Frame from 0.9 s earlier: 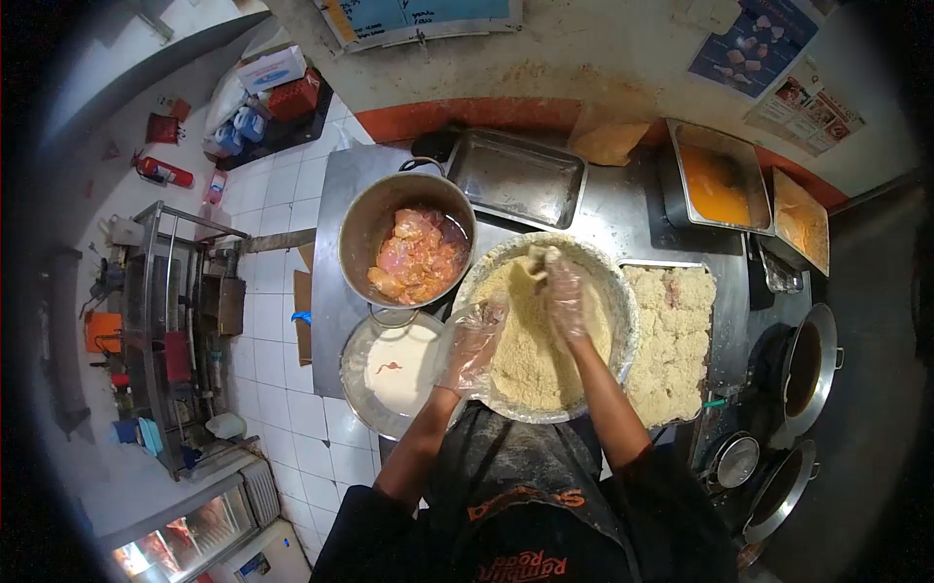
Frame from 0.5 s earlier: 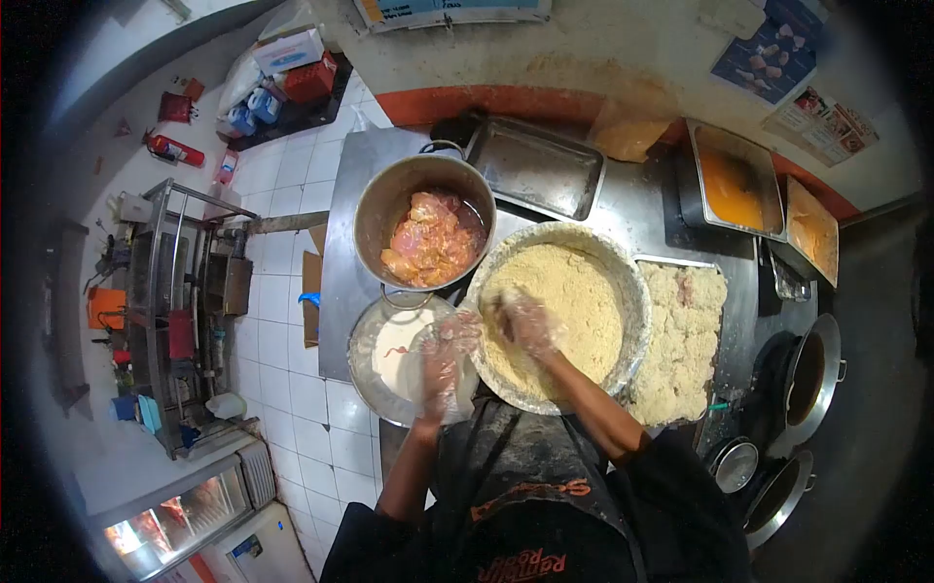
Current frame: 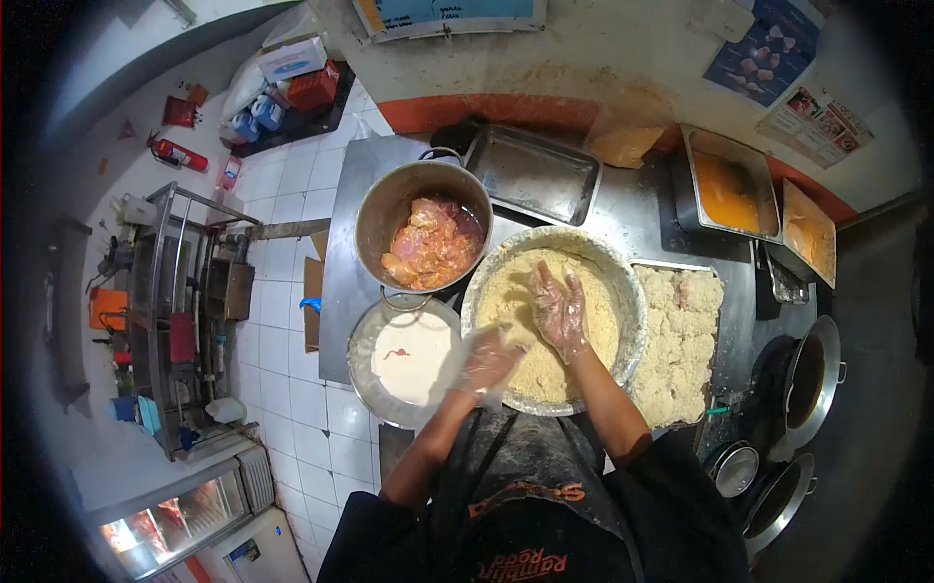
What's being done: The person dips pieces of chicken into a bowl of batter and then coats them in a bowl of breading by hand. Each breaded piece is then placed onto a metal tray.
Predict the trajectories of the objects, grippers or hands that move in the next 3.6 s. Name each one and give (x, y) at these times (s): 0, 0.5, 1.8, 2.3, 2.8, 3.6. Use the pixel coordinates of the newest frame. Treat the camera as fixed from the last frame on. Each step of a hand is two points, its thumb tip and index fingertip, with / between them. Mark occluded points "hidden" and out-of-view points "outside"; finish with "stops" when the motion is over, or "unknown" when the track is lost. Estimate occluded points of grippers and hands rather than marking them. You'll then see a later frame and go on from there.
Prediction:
breaded chicken piece: (514, 337) (524, 344) (575, 325) (571, 313) (552, 313) hidden
left hand: (525, 338)/(511, 321) (543, 349)/(520, 317) (563, 333)/(585, 318) (594, 308)/(583, 283) (529, 319)/(513, 307) (520, 327)/(514, 300)
right hand: (571, 267)/(543, 265) (658, 295)/(641, 274) (618, 309)/(602, 312) (622, 325)/(616, 317) (590, 341)/(605, 324) (574, 281)/(574, 259)

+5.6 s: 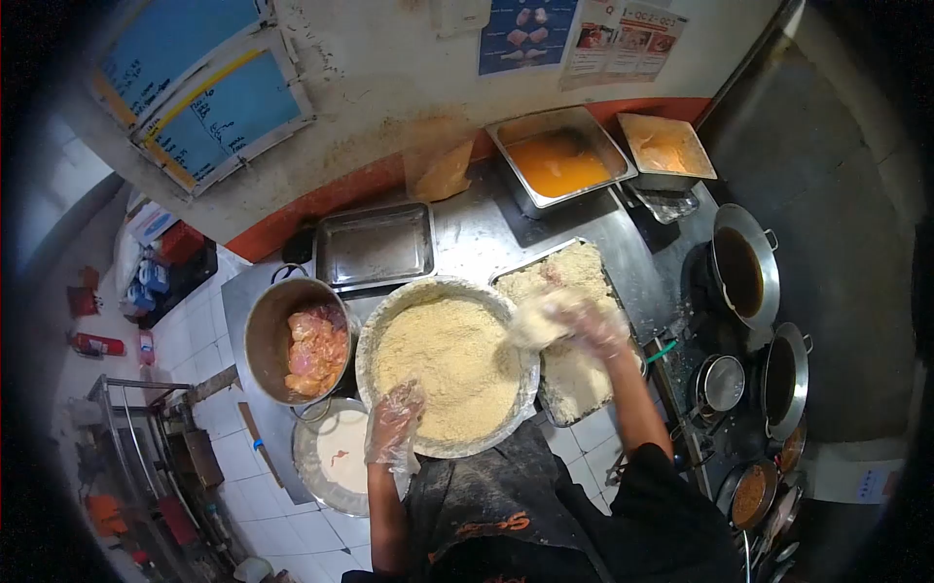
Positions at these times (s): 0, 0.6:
breaded chicken piece: (539, 321) (584, 291)
right hand: (549, 330)/(541, 302) (594, 280)/(590, 272)

